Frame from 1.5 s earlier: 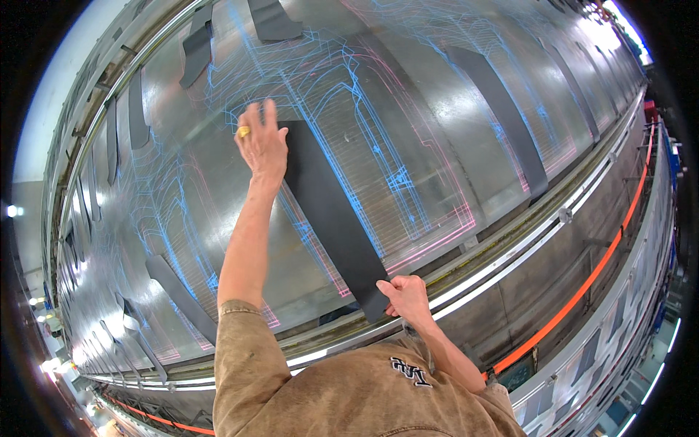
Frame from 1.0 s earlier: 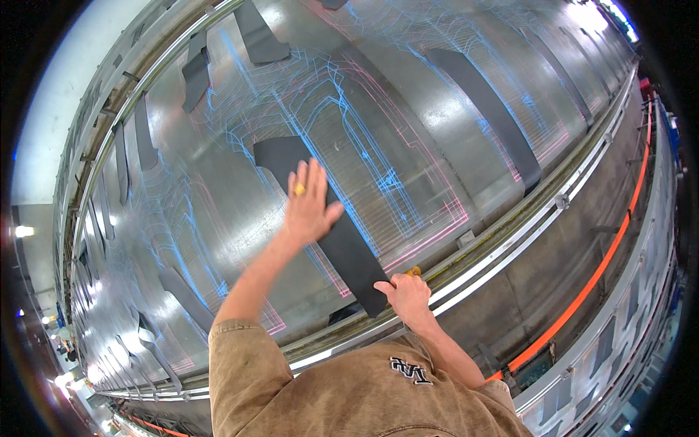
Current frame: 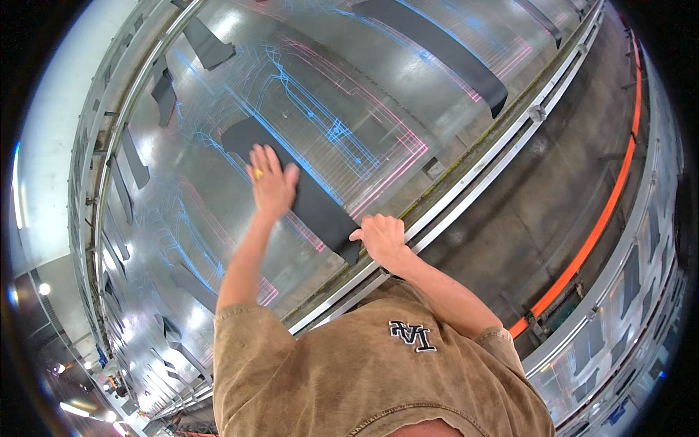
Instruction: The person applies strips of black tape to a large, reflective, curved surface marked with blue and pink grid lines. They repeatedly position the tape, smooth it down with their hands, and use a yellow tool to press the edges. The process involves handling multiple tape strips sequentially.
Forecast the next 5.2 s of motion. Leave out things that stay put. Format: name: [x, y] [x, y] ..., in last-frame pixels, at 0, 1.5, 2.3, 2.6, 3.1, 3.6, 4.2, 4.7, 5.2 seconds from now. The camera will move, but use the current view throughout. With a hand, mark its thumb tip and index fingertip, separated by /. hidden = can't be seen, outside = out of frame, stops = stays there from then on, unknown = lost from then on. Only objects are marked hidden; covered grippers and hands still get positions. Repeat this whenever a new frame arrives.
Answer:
black strip with angled end: [300, 193] [287, 176] stops
black strip with angled end: [194, 286] [208, 314] [223, 327] [199, 310] [202, 296] stops
left hand: [292, 170]/[266, 150] [261, 325]/[251, 322] [191, 279]/[194, 275] [173, 261]/[173, 257] [176, 243]/[177, 242] stops
right hand: [350, 237]/[370, 234] [263, 321]/[272, 313] [275, 357]/[278, 357] [254, 340]/[258, 341] [264, 328]/[269, 329] [258, 330]/[265, 333] [258, 330]/[264, 335] stops

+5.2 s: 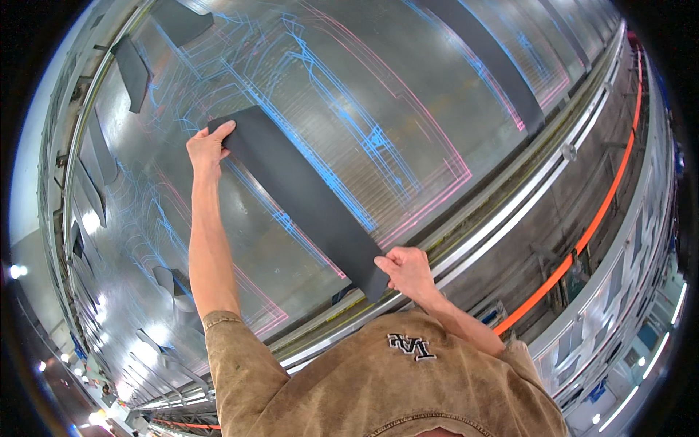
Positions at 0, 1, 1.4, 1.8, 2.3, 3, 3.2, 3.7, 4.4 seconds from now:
left hand: [232, 121]/[223, 126] [232, 120]/[223, 126] [232, 122]/[222, 126] [232, 121]/[221, 126] [235, 123]/[230, 125] [236, 123]/[232, 125] [235, 123]/[232, 125] [234, 124]/[213, 117] [334, 194]/[307, 154]
right hand: [378, 260]/[388, 270] [382, 255]/[388, 265] [382, 254]/[389, 267] [383, 253]/[389, 266] [383, 253]/[390, 264] [385, 253]/[391, 264] [384, 253]/[390, 265] [383, 254]/[389, 265] [384, 257]/[399, 258]

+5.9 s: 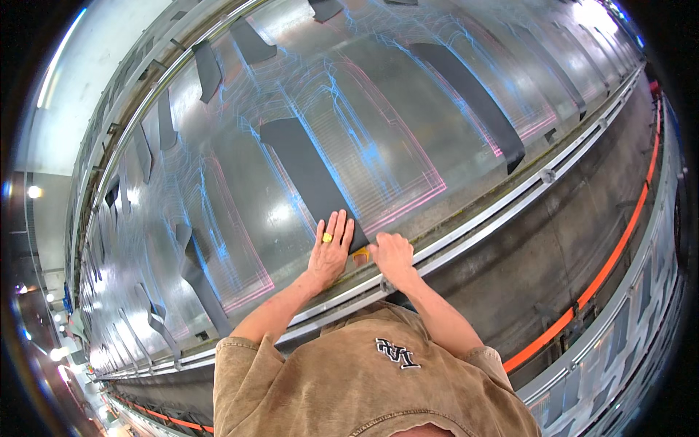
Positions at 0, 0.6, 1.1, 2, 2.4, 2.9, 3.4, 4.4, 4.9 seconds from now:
black strip with angled end: [199, 279] [199, 279] [217, 278] [220, 294] [216, 263] [218, 265] [216, 268] stops
left hand: [343, 247]/[348, 221] [240, 290]/[230, 280] [229, 319]/[218, 316] [192, 249]/[192, 250] [181, 221]/[180, 222] stops
right hand: [368, 249]/[381, 249] [386, 239]/[384, 237] [247, 319]/[253, 317] [225, 355]/[224, 348] [237, 313]/[243, 315] [240, 314]/[245, 315] [237, 317]/[243, 319] [235, 316]/[243, 324] [233, 316]/[240, 324]

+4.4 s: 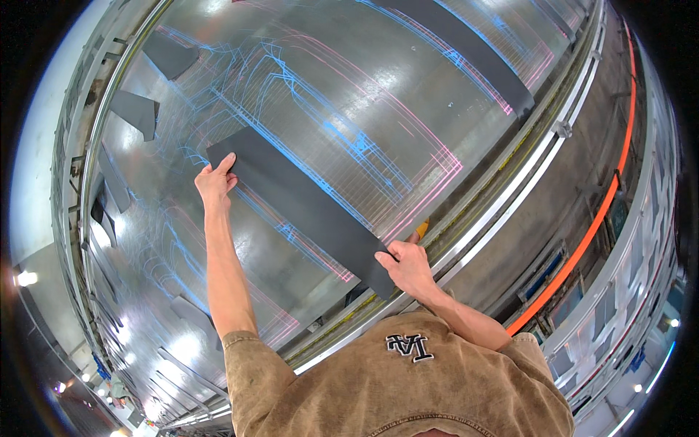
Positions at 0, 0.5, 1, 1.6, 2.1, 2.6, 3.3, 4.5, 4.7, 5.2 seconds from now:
left hand: [232, 155]/[222, 162] [232, 154]/[223, 162] [233, 155]/[209, 165] [233, 154]/[215, 162] [232, 154]/[216, 163] [234, 155]/[216, 163] [238, 153]/[233, 160] [237, 155]/[233, 162] [237, 155]/[233, 161] [235, 154]/[226, 160]
right hand: [379, 255]/[392, 261] [378, 256]/[391, 263] [373, 266]/[387, 271] [372, 269]/[384, 272] [376, 261]/[388, 266] stops

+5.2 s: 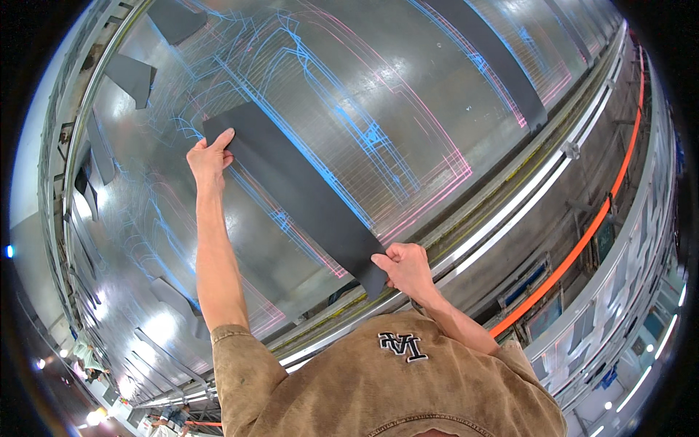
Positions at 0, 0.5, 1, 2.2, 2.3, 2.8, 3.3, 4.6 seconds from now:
black strip with angled end: [299, 192] [299, 193] [305, 192] [312, 204] [319, 209] [291, 195] stops
black strip with angled end: [178, 304] [178, 304] [178, 304] [178, 304] [178, 304] [178, 304] [178, 304] [201, 328]
left hand: [231, 130]/[221, 137] [231, 130]/[215, 137] [231, 122]/[204, 101] [292, 141]/[264, 111] [325, 181]/[297, 142] [352, 261]/[351, 225] [208, 322]/[197, 325] [192, 287]/[197, 281]
right hand: [376, 257]/[388, 268] [375, 257]/[388, 267] [376, 256]/[393, 265] [375, 259]/[401, 251] [375, 256]/[401, 249] [386, 239]/[397, 232] [375, 272]/[378, 269] [230, 386]/[238, 388]

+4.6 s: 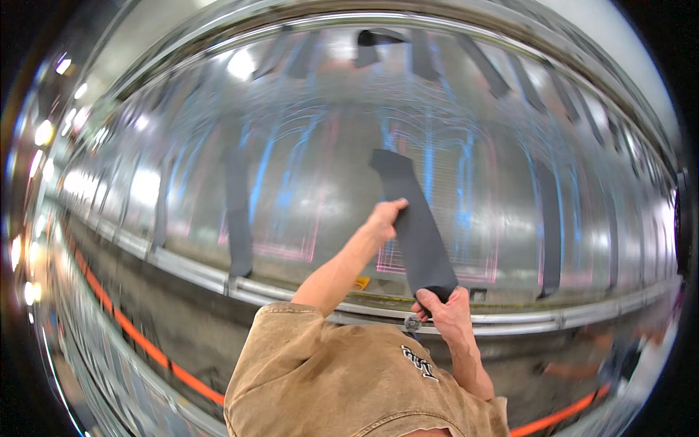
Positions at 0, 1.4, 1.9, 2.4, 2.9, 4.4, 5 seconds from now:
black strip with angled end: [417, 227] [400, 215] stops
left hand: [403, 200]/[410, 203] [397, 145]/[395, 143] [395, 146]/[388, 147] [395, 144]/[389, 145] [395, 142]/[389, 142] [395, 144]/[388, 144] [412, 163]/[418, 145]
right hand: [418, 293]/[416, 305] [392, 294]/[396, 289] [396, 290]/[394, 297] [397, 289]/[395, 298] [396, 288]/[399, 305] stops

